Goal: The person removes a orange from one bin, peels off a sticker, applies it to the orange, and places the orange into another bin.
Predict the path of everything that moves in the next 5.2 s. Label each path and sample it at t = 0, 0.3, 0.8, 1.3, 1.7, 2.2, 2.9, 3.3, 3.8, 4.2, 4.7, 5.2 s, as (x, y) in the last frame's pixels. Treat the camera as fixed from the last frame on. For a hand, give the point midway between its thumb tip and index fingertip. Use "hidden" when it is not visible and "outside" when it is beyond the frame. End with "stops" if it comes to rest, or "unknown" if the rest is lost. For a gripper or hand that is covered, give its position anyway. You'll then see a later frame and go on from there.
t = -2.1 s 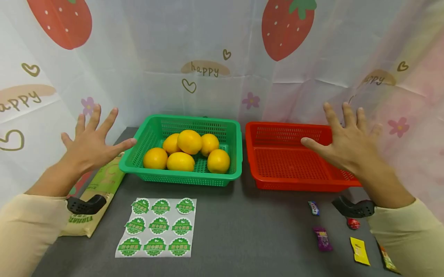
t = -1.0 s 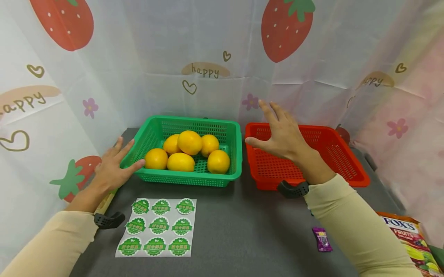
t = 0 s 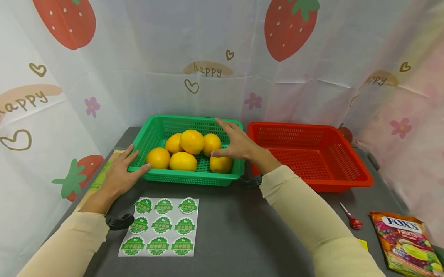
orange: (221, 162) (221, 162) (220, 162) (216, 161) (216, 156) (228, 155) (251, 199) (253, 210) (253, 210) (254, 209) stops
right hand: (212, 136) (207, 144) (206, 156) (208, 156) (212, 151) (224, 151) (246, 191) (249, 203) stops

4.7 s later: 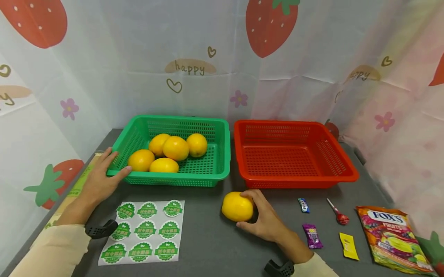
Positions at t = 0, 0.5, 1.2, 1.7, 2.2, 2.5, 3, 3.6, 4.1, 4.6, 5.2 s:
round green and white sticker: (173, 209) (173, 209) (173, 209) (173, 209) (173, 206) (184, 206) (209, 209) (233, 212) (236, 211) stops
left hand: (128, 158) (130, 163) (172, 190) (174, 193) (171, 191) (183, 193) (207, 191) (231, 191) (235, 199) (237, 204) (230, 198)
right hand: (235, 205) (236, 201) (234, 202) (235, 202) (234, 203) (234, 204) (233, 204) (233, 204) (233, 204) (236, 196) (235, 195)

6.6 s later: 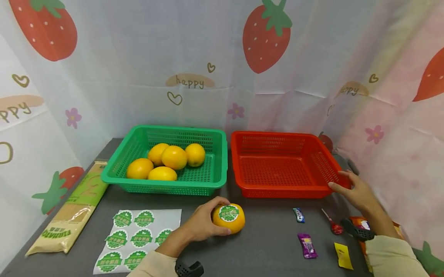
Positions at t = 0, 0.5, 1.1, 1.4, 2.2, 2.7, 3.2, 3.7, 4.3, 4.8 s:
orange: (229, 219) (239, 209) (280, 165) (293, 168) (304, 181) (297, 183) stops
round green and white sticker: (229, 213) (238, 202) (280, 157) (294, 161) (309, 177) (301, 180) stops
left hand: (228, 211) (237, 202) (274, 161) (287, 164) (294, 175) (292, 166) (282, 156) (242, 143) (170, 144) (132, 153)

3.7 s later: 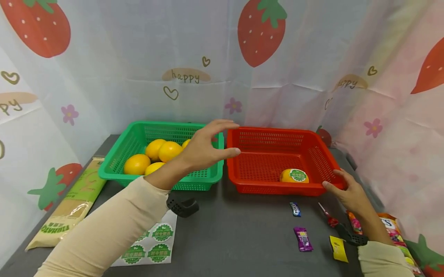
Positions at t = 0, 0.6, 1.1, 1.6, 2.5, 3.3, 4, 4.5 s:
left hand: (236, 139) (164, 140) (128, 149) (120, 162) stops
right hand: (320, 173) (320, 173) (320, 173) (320, 173) (265, 130) (192, 141) (175, 148) (173, 152)

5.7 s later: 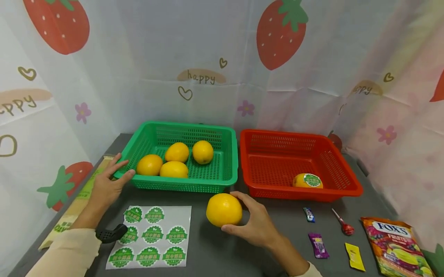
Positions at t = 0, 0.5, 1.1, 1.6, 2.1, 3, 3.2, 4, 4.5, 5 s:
orange: (224, 210) (231, 227) stops
round green and white sticker: (154, 215) (154, 215) (154, 215) (155, 214) (156, 204) (214, 213) (225, 219) (235, 223) stops
left hand: (135, 164) (122, 158) (143, 187) (159, 202) (154, 195) (211, 199) (223, 203) (236, 211) (237, 216) (231, 209)
right hand: (223, 204) (228, 219) (229, 220) (229, 220) (229, 220) (229, 220) (228, 220) (229, 220) (231, 215) (231, 211)

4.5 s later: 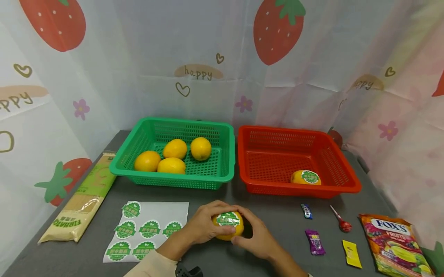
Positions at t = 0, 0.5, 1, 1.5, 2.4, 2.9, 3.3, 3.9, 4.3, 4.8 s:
orange: (228, 224) (227, 225) (227, 225) (228, 223) (244, 202) (269, 163) (277, 169) (274, 176) stops
round green and white sticker: (228, 220) (229, 222) (229, 221) (229, 219) (243, 194) (267, 156) (277, 163) (276, 173) stops
left hand: (233, 213) (227, 205) (226, 209) (230, 214) (243, 192) (265, 159) (273, 164) (272, 168) (273, 150) (240, 139)
right hand: (227, 212) (228, 208) (245, 200) (305, 163) (332, 175) stops

